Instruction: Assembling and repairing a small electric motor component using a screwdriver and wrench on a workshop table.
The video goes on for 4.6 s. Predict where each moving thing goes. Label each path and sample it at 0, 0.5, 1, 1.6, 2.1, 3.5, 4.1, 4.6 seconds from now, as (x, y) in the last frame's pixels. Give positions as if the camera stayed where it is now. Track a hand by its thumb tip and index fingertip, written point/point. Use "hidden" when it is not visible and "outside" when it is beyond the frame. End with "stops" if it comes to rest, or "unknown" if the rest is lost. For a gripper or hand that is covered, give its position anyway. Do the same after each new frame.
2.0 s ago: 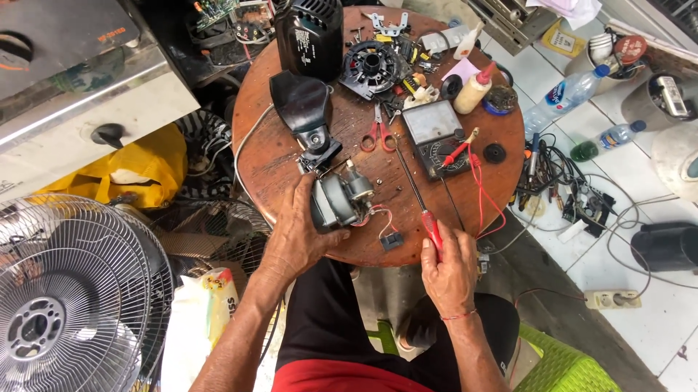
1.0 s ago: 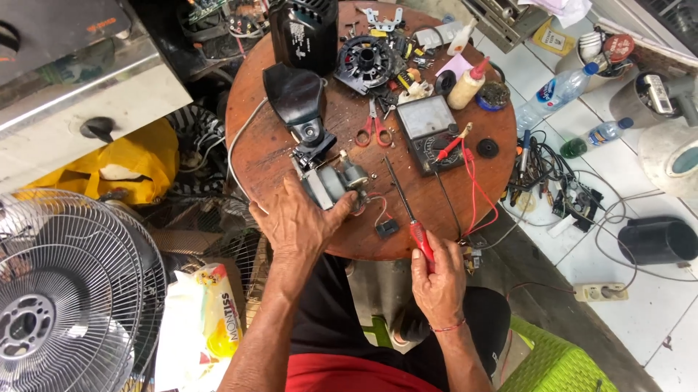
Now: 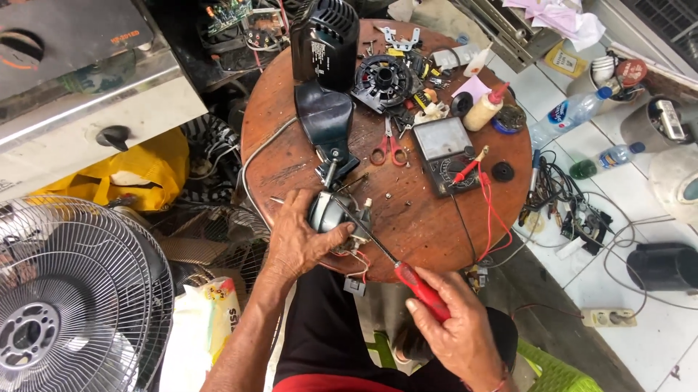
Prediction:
red-handled screwdriver: (400, 267) (404, 261) (410, 260) (411, 259) (418, 258) (417, 247) stops
left hand: (350, 226)/(324, 196) (341, 232)/(330, 191) (342, 231)/(331, 191) (342, 232)/(333, 191) (349, 232)/(334, 186) (349, 229)/(326, 197) (348, 228)/(324, 196) (317, 195)/(323, 193)
right hand: (410, 302)/(413, 269) (425, 290)/(419, 263) (432, 284)/(424, 261) (434, 282)/(423, 259) (444, 262)/(417, 268) (427, 272)/(440, 222) (441, 281)/(459, 235) (475, 252)/(459, 273)

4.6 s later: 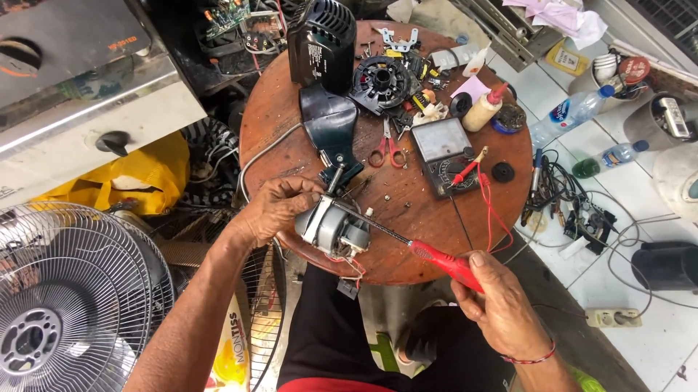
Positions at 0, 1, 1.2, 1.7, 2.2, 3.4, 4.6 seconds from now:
red-handled screwdriver: (414, 246) (413, 254) (411, 254) (414, 248) (411, 253) (408, 298) (399, 292)
left hand: (315, 198)/(321, 195) (322, 196)/(327, 198) (321, 198)/(326, 197) (323, 195)/(326, 198) (316, 200)/(325, 200) (343, 269)/(327, 185) (342, 269)/(330, 192)
right hand: (475, 254)/(458, 275) (454, 288)/(456, 271) (443, 290)/(451, 274) (461, 294)/(463, 271) (453, 294)/(460, 282) (439, 331)/(433, 298) (433, 325)/(424, 292)

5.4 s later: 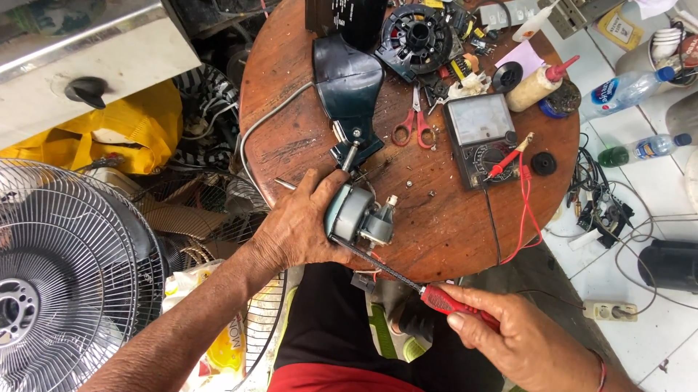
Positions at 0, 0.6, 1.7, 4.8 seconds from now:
red-handled screwdriver: (425, 292) (432, 274) (420, 274) hidden
right hand: (454, 319)/(427, 289) (468, 280)/(440, 255) (447, 302)/(432, 269) (529, 172)/(529, 169)

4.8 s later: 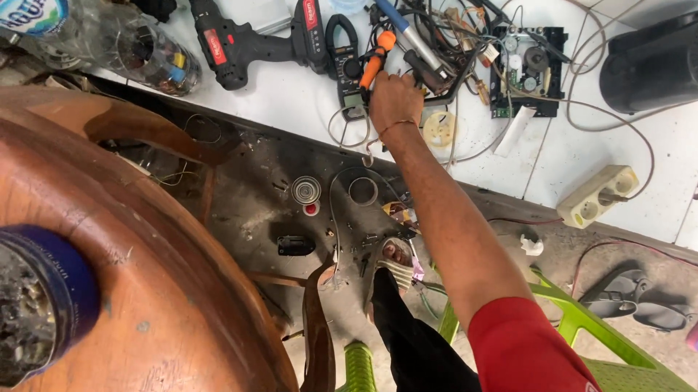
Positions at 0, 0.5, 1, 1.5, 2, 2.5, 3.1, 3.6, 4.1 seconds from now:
steel open-ended wrench: hidden hidden (614, 386) outside outside outside outside hidden outside
right hand: (385, 92)/(382, 87) (398, 97)/(399, 103) outside/(522, 385) outside outside outside outside unknown

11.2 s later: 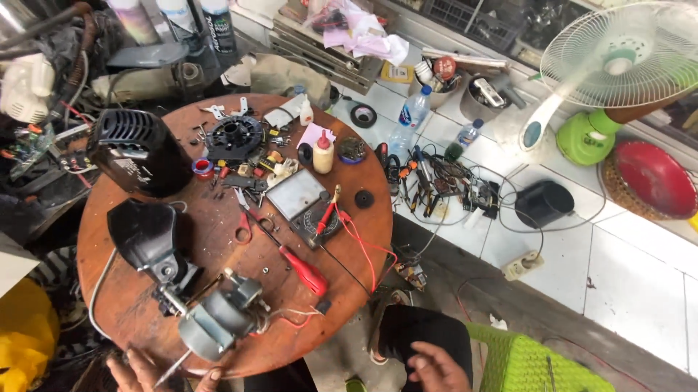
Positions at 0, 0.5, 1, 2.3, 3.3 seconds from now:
small crumpled off-white rag: (282, 171) (282, 171) (272, 170) (349, 347) hidden
right hand: (418, 356)/(414, 342) (304, 187)/(299, 182) (278, 164)/(274, 154) (343, 354)/(332, 324) outside

